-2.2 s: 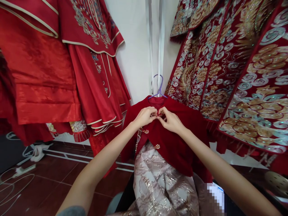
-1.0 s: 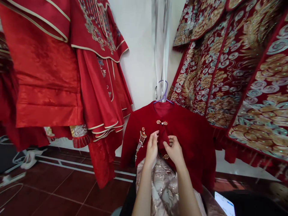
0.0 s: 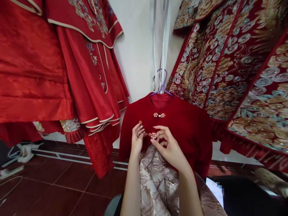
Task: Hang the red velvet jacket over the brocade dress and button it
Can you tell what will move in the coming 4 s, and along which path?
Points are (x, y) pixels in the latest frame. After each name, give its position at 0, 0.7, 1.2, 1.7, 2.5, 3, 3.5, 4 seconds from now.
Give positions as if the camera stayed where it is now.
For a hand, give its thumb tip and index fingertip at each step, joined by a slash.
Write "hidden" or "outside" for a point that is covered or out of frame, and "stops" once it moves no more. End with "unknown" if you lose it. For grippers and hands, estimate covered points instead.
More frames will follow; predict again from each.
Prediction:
red velvet jacket: (169, 125) (168, 128) (168, 128) (167, 128) (168, 127) (167, 129) stops
left hand: (143, 131)/(139, 124) (143, 131)/(142, 125) (143, 130)/(142, 124) (145, 125)/(143, 123) (138, 132)/(139, 129) (139, 145)/(142, 140) (143, 147)/(144, 143) (147, 146)/(148, 143)
right hand: (154, 140)/(155, 129) (148, 133)/(151, 129) (149, 126)/(147, 124) (148, 123)/(146, 122) (160, 134)/(157, 132) (156, 147)/(157, 144) (155, 150)/(155, 149) (150, 141)/(151, 141)

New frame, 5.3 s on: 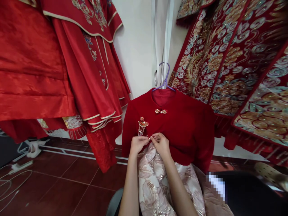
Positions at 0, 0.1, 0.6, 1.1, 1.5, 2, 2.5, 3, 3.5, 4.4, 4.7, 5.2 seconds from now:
left hand: (151, 140)/(149, 139) (151, 140)/(149, 138) (145, 135)/(144, 133) (146, 140)/(148, 138) (149, 141)/(149, 138) (151, 141)/(149, 139) (153, 141)/(149, 139) (153, 140)/(149, 140) (154, 142)/(152, 139) (147, 121)/(148, 120) (149, 121)/(148, 122) (150, 117)/(152, 121)
right hand: (152, 136)/(153, 137) (152, 136)/(153, 137) (152, 138)/(154, 138) (161, 138)/(160, 134) (156, 140)/(156, 137) (156, 140)/(156, 137) (156, 140)/(156, 137) (156, 140)/(155, 137) (156, 141)/(155, 135) (158, 145)/(159, 144) (157, 145)/(158, 144) (159, 147)/(161, 146)

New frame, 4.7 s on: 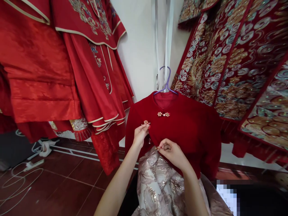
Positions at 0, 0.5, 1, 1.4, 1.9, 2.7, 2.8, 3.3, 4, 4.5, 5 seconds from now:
red velvet jacket: (172, 129) (173, 129) (177, 130) (178, 130) (179, 130) (178, 127) (184, 125) (175, 110) (170, 122) (136, 149) (136, 149)
pale pink brocade dress: (163, 184) (163, 184) (163, 184) (163, 184) (163, 184) (163, 184) (163, 184) (163, 184) (163, 184) (176, 171) (176, 173)
left hand: (150, 124)/(150, 125) (152, 120)/(154, 124) (166, 115)/(165, 114) (166, 116)/(165, 114) (166, 114)/(166, 116) (143, 116)/(149, 107) (140, 115)/(147, 107) (132, 106)/(138, 97) (135, 128)/(136, 120) (143, 106)/(140, 108) (139, 109)/(138, 108)
right hand: (159, 148)/(160, 148) (161, 150)/(162, 150) (172, 159)/(173, 158) (175, 159)/(176, 158) (174, 158)/(176, 157) (182, 120)/(195, 103) (192, 121)/(200, 103) (225, 107)/(220, 104) (207, 126)/(211, 118) (200, 110)/(200, 102) (215, 109)/(208, 105)

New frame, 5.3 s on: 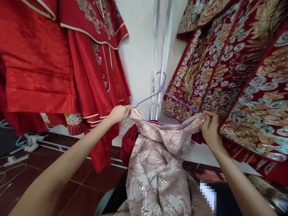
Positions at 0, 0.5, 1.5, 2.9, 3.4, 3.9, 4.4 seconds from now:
pale pink brocade dress: (158, 167) (157, 167) (158, 173) (157, 170) stops
left hand: (132, 108)/(131, 109) (127, 111)/(124, 114) (151, 124)/(148, 124) (155, 130)/(153, 130) (138, 117)/(138, 118) (125, 115)/(124, 115) (126, 109)/(126, 109)
right hand: (207, 117)/(204, 113) (207, 119)/(206, 114) (200, 152)/(199, 147) (187, 105)/(184, 101) (185, 105)/(185, 106) stops

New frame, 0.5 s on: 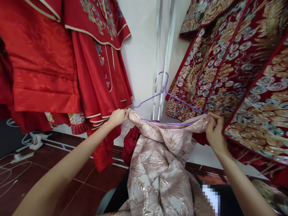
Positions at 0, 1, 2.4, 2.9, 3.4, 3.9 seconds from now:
left hand: (129, 111)/(126, 114) (153, 124)/(150, 125) (157, 130)/(155, 130) (140, 117)/(140, 118) (127, 115)/(126, 115) (128, 109)/(129, 109)
right hand: (210, 120)/(209, 115) (203, 153)/(202, 149) (190, 105)/(187, 102) (188, 106)/(188, 106) stops

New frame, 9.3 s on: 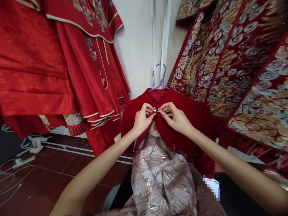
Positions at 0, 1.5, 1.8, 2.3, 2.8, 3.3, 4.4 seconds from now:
red velvet jacket: (175, 133) (171, 131) (172, 132) (171, 129) (171, 120) (170, 122) (168, 123)
left hand: (156, 114)/(153, 110) (157, 113)/(157, 112) (157, 112)/(157, 113) (162, 114)/(161, 112) (147, 118)/(156, 118) (146, 119)/(157, 120) (130, 119)/(138, 123)
right hand: (161, 113)/(162, 110) (161, 112)/(161, 110) (160, 112)/(161, 110) (160, 110)/(161, 106) (163, 129)/(163, 127) (156, 132)/(160, 128) (154, 133)/(154, 132)

